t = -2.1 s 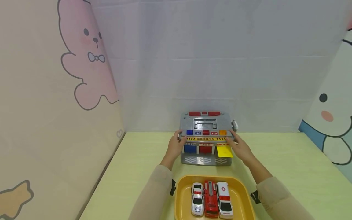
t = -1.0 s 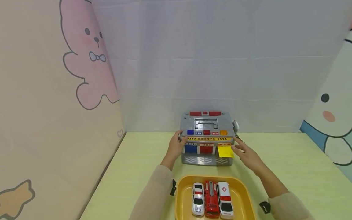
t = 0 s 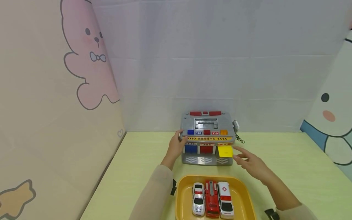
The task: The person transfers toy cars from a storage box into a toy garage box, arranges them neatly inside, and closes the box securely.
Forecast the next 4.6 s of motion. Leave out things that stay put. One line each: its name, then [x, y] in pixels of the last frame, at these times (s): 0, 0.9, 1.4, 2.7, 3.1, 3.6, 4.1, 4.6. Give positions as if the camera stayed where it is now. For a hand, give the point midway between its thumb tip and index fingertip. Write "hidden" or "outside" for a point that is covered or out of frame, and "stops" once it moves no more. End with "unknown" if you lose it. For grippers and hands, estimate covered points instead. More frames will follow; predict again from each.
right hand: [232, 152] [229, 166] [227, 172] [222, 192] [221, 194] [220, 197] [220, 195] [221, 192]

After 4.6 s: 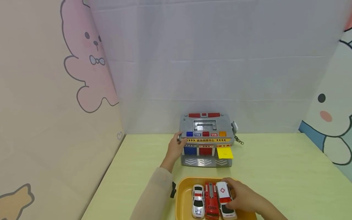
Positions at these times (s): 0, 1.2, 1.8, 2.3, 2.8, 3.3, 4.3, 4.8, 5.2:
white toy ambulance: [225, 200] [232, 194] [234, 188] [237, 183] [240, 179] [241, 176] [243, 167] [241, 165] [238, 165]
right hand: [221, 193] [227, 186] [232, 179] [235, 175] [238, 171] [240, 168] [242, 160] [241, 159] [238, 159]

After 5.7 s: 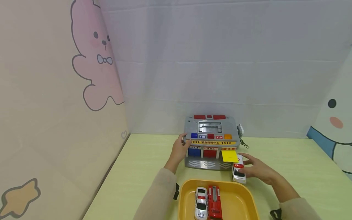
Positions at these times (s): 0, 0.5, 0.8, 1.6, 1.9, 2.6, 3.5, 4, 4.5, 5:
white toy ambulance: [238, 169] [234, 170] [232, 170] [229, 170] [229, 170] [229, 168] [227, 165] [225, 163] hidden hidden
right hand: [238, 163] [235, 164] [233, 164] [229, 163] stops

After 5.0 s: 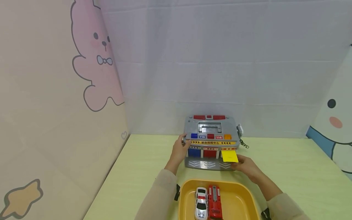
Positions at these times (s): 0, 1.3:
right hand: [230, 162] [233, 145]

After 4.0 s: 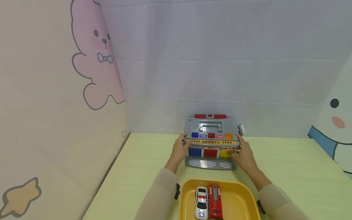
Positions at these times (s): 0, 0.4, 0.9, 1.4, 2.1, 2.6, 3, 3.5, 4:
right hand: [231, 144] [230, 142] [226, 140] [221, 138] [217, 138] stops

